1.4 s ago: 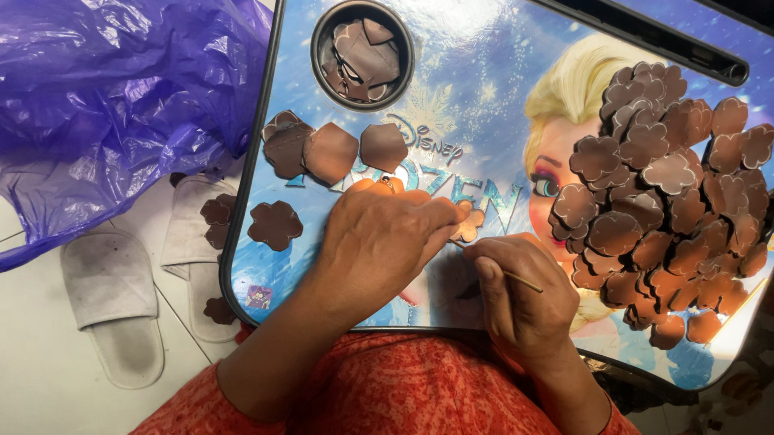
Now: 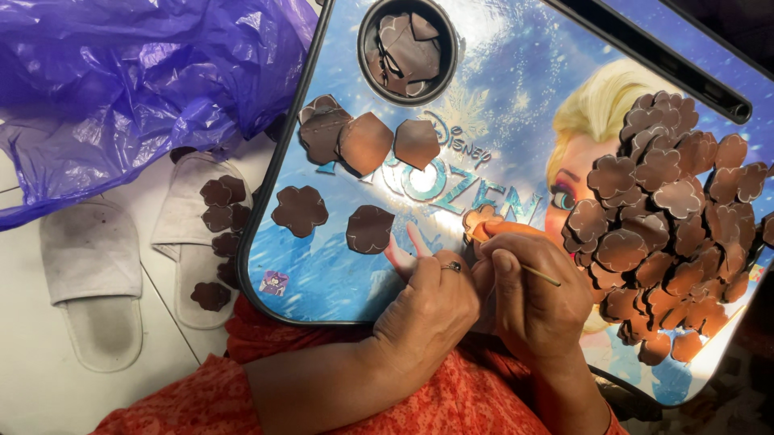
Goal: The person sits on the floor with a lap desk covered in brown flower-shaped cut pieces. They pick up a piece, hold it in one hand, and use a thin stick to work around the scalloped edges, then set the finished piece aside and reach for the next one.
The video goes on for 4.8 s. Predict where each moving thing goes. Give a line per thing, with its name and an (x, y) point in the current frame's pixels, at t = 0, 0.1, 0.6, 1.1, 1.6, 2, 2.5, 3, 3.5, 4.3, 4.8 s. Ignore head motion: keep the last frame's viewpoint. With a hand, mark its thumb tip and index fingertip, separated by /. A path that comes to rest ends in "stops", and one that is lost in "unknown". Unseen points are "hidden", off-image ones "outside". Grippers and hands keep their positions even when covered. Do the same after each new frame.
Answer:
thin tracing stick: (532, 271) (532, 269) (619, 269) (552, 243) (528, 242) (563, 261) hidden hidden hidden hidden hidden
tan flower template: (480, 222) (480, 222) (482, 219) (490, 233) (475, 228) (497, 256) (475, 248) (470, 251) (443, 243) (374, 224) (415, 228)
brown flower-shaped piece: (470, 234) (469, 234) (475, 222) (509, 239) (518, 235) (536, 233) (550, 248) (680, 302) hidden hidden hidden
left hand: (443, 265)/(452, 245) (442, 263)/(455, 240) (471, 260)/(485, 213) (472, 254)/(475, 228) (463, 241)/(464, 223) (492, 260)/(503, 236) (475, 253)/(483, 235) (475, 256)/(482, 239) (452, 249)/(456, 230) (390, 201)/(384, 187) (423, 220)/(425, 205)
right hand: (500, 243)/(497, 243) (501, 242)/(497, 242) (608, 245)/(571, 246) (561, 249)/(550, 231) (525, 244)/(530, 244) (542, 269)/(571, 245) (525, 258)/(563, 228) (643, 298)/(675, 285) (721, 387)/(741, 383) (704, 349)/(724, 350) (666, 337)/(685, 337)

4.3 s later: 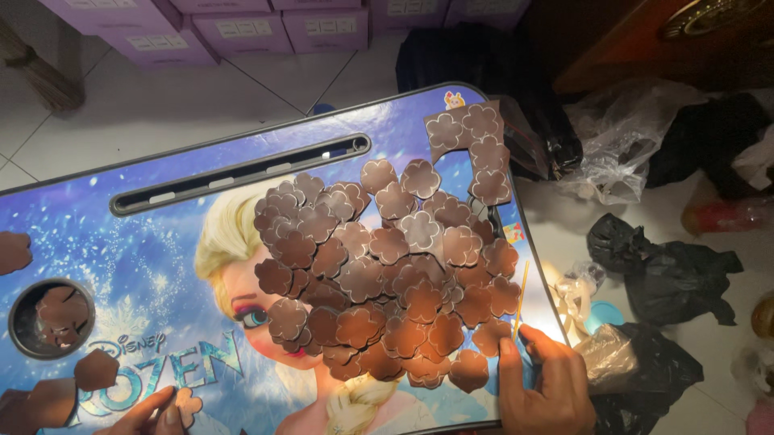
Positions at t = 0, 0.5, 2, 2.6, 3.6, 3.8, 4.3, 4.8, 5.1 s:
tan flower template: (185, 406) (192, 398) (162, 416) stops
stack of brown cut pieces: hidden hidden hidden hidden hidden hidden outside (75, 434) (136, 276)
left hand: (172, 385)/(169, 373) (181, 393)/(181, 377) outside outside outside outside outside outside/(4, 430) (55, 305)/(65, 255)
right hand: (506, 340)/(523, 329) (495, 336)/(512, 325) (147, 388)/(199, 336) (158, 401)/(208, 350) (188, 412)/(225, 371) (269, 382)/(297, 342) (491, 349)/(517, 328) (485, 340)/(497, 328) (480, 339)/(493, 334)

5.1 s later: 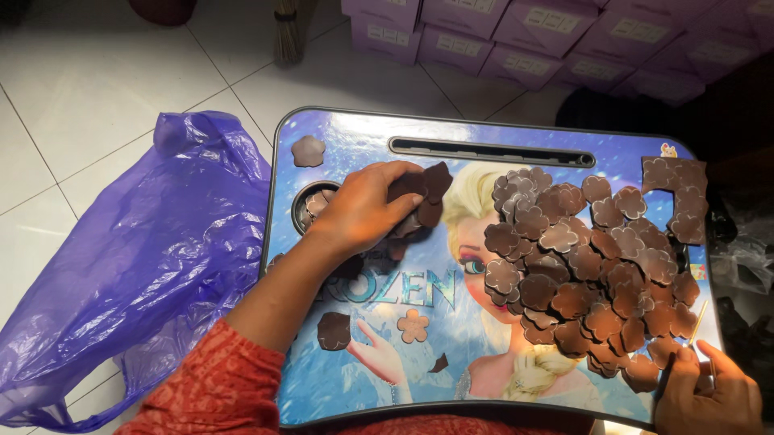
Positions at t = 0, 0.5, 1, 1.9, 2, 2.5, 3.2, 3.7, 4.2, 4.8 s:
thin tracing stick: hidden hidden (530, 355) (429, 327) (429, 326) (428, 325) (439, 330) (453, 348) (514, 292) hidden
tan flower template: (414, 326) (414, 326) (414, 326) (414, 322) (415, 321) (413, 321) (418, 324) (426, 327) (469, 287) (416, 280)
stack of brown cut pieces: (411, 205) (395, 205) stops
square brown piece: hidden (392, 201) (392, 201) (392, 201) (392, 201) (392, 201) (385, 200) (402, 244) (421, 283) (415, 287)
dark brown angular piece: (334, 331) (334, 331) (334, 331) (309, 345) (273, 376) hidden hidden hidden hidden hidden
left hand: (423, 201)/(419, 169) (399, 172)/(371, 124) (322, 279)/(313, 237) (296, 379)/(293, 342) (266, 406)/(259, 371) (247, 299)/(245, 289) (381, 226)/(385, 195) (387, 265)/(399, 254) (419, 293)/(414, 261) (404, 294)/(402, 263)
right hand: (687, 351)/(699, 350) (679, 345)/(693, 348) (512, 337)/(523, 317) (418, 333)/(422, 302) (418, 331)/(421, 301) (414, 333)/(422, 303) (424, 332)/(431, 308) (439, 334)/(446, 321) (484, 297)/(490, 272) (426, 281)/(423, 264)

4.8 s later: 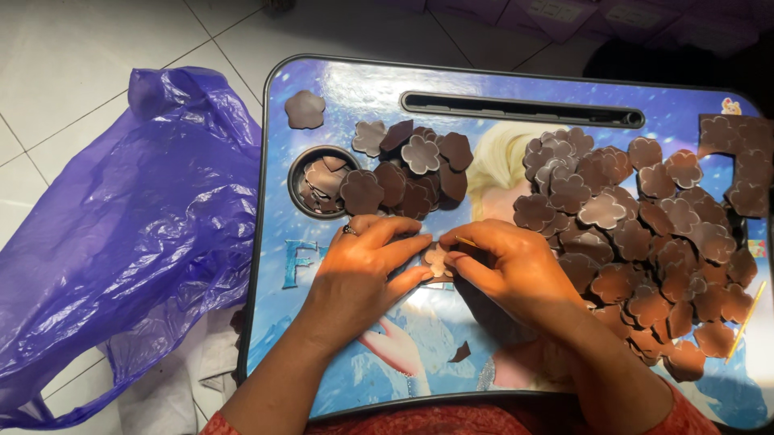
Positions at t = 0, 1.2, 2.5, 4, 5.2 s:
thin tracing stick: hidden (463, 253) (475, 255) (471, 276) (472, 263)
tan flower template: (438, 259) (439, 265) (453, 264) (436, 260) (432, 261)
left hand: (426, 276)/(425, 240) (419, 260)/(418, 253) (432, 268)/(428, 255) (424, 327)/(415, 325) (444, 324)/(418, 312)
right hand: (451, 259)/(446, 240) (451, 263)/(446, 245) (471, 265)/(465, 251) (443, 272)/(443, 268) (445, 256)/(446, 256)

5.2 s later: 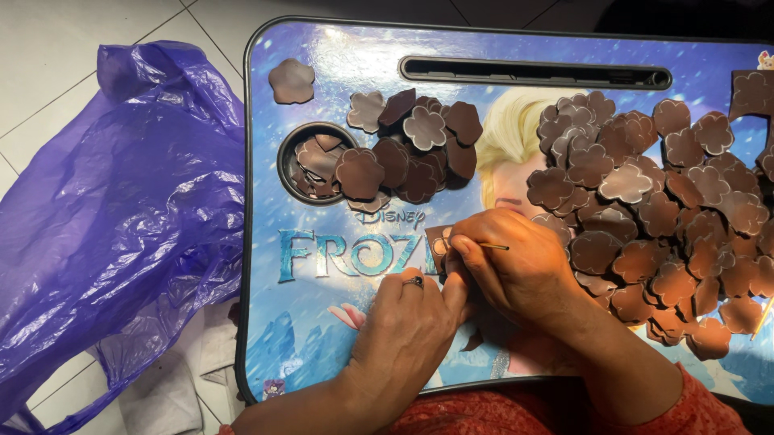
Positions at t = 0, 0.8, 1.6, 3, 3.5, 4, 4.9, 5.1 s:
thin tracing stick: (490, 245) (502, 243) (505, 248) (488, 269) (485, 278) (488, 275) (503, 243) (511, 242)
tan flower template: (444, 244) (447, 245) (452, 244) (457, 242) (457, 242) (457, 243) (457, 245) (465, 249)
square brown piece: (441, 245) (443, 246) (448, 242) (462, 239) (461, 238) (461, 236) (454, 241) (459, 243)
left hand: (457, 311)/(429, 299) (470, 312)/(440, 289) (463, 304)/(448, 269) (446, 276)/(444, 258) (441, 277)/(444, 257) (434, 269)/(445, 246) (436, 283)/(456, 246) (441, 278)/(458, 244)
right hand: (459, 239)/(460, 238) (476, 240)/(475, 236) (478, 251)/(484, 247) (467, 277)/(469, 269) (458, 284)/(461, 272) (456, 278)/(461, 266) (480, 248)/(483, 244) (488, 237)/(493, 238)

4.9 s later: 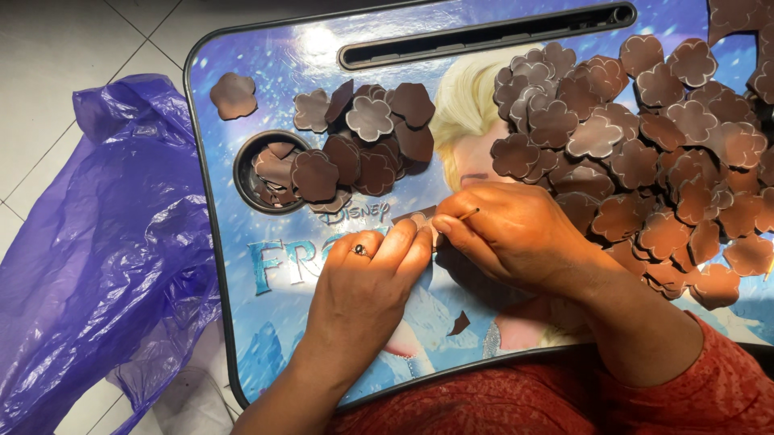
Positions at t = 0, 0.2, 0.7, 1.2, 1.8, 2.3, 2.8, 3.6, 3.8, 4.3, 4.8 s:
thin tracing stick: (464, 216) (472, 214) (456, 207) (441, 216) (527, 130) (422, 100) (474, 204) (471, 188) (461, 202) (445, 209) (447, 216)
tan flower template: (423, 226) (431, 229) (436, 227) (395, 211) (394, 198) (386, 200) (408, 201) (433, 228) (430, 233) (424, 235) (423, 237)
square brown piece: (420, 222) (425, 224) (441, 233) (418, 235) (521, 154) hidden hidden hidden hidden hidden hidden
rounded brown piece: hidden hidden hidden (413, 98) (413, 98) (407, 96) (423, 238) stops
left hand: (408, 267)/(422, 228) (411, 262)/(422, 225) (434, 244)/(423, 215) (391, 208)/(382, 195) (381, 194)/(377, 177) (373, 191)/(372, 175) (390, 199)/(386, 180) (423, 257)/(403, 218) (426, 247)/(407, 213) stops
right hand: (442, 225)/(445, 221) (447, 214)/(453, 214) (458, 222)/(447, 203) (439, 257)/(434, 208) (519, 145)/(514, 118) (419, 110)/(422, 89) (478, 217)/(464, 188) (449, 216)/(443, 208) (440, 220)/(436, 208) (429, 225)/(429, 208) (432, 232)/(429, 209)

